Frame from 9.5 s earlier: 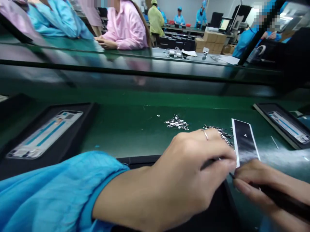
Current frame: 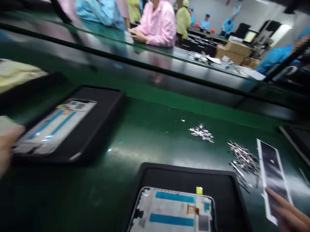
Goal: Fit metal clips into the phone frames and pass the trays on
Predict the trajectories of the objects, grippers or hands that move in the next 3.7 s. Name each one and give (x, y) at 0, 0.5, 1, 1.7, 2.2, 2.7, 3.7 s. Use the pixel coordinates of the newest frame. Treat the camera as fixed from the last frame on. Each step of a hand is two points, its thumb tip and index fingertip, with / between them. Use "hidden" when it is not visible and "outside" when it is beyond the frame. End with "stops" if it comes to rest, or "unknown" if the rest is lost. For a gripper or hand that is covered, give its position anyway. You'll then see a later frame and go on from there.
black tweezers: hidden (251, 191) (250, 184) (301, 205) outside outside hidden
thin metal clip: hidden hidden hidden (274, 191) (275, 196) (272, 187) (203, 198)

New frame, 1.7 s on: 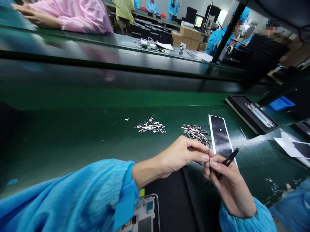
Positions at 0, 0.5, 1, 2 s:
black tweezers: (227, 162) (234, 177) (243, 178) hidden
thin metal clip: (209, 159) (204, 166) (199, 160) (137, 204)
left hand: (212, 160)/(215, 160) (213, 161)/(205, 164) (199, 167)/(200, 177) (128, 206)/(126, 225)
right hand: (208, 160)/(207, 168) (210, 175)/(204, 178) (211, 172)/(207, 169) unknown

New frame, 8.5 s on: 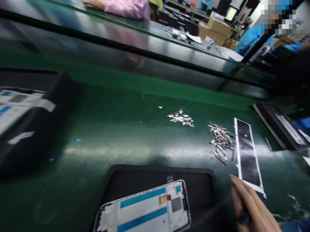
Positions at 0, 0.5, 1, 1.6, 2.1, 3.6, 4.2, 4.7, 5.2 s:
black tweezers: (244, 213) (225, 165) (233, 167) (262, 187) (250, 195) hidden hidden hidden hidden
thin metal clip: hidden hidden (218, 154) (229, 168) (213, 192) (165, 208) (168, 208) hidden hidden
right hand: (235, 196)/(231, 181) (224, 163)/(220, 165) (225, 165)/(229, 173) (233, 173)/(228, 168) (221, 185)/(219, 189) unknown

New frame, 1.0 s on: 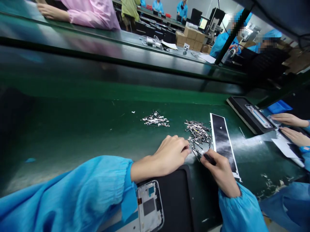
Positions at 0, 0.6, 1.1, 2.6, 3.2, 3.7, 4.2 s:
black tweezers: (208, 158) (224, 170) (212, 179) hidden hidden hidden hidden
thin metal clip: (192, 149) (195, 159) (177, 184) (129, 212) (135, 212) hidden hidden
left hand: (189, 150)/(189, 155) (198, 161)/(197, 170) (186, 183)/(185, 190) (130, 194)/(127, 212) (129, 196)/(128, 209) (129, 200)/(128, 210) (129, 202)/(140, 195)
right hand: (201, 158)/(205, 165) (201, 163)/(198, 160) (188, 176)/(188, 181) unknown

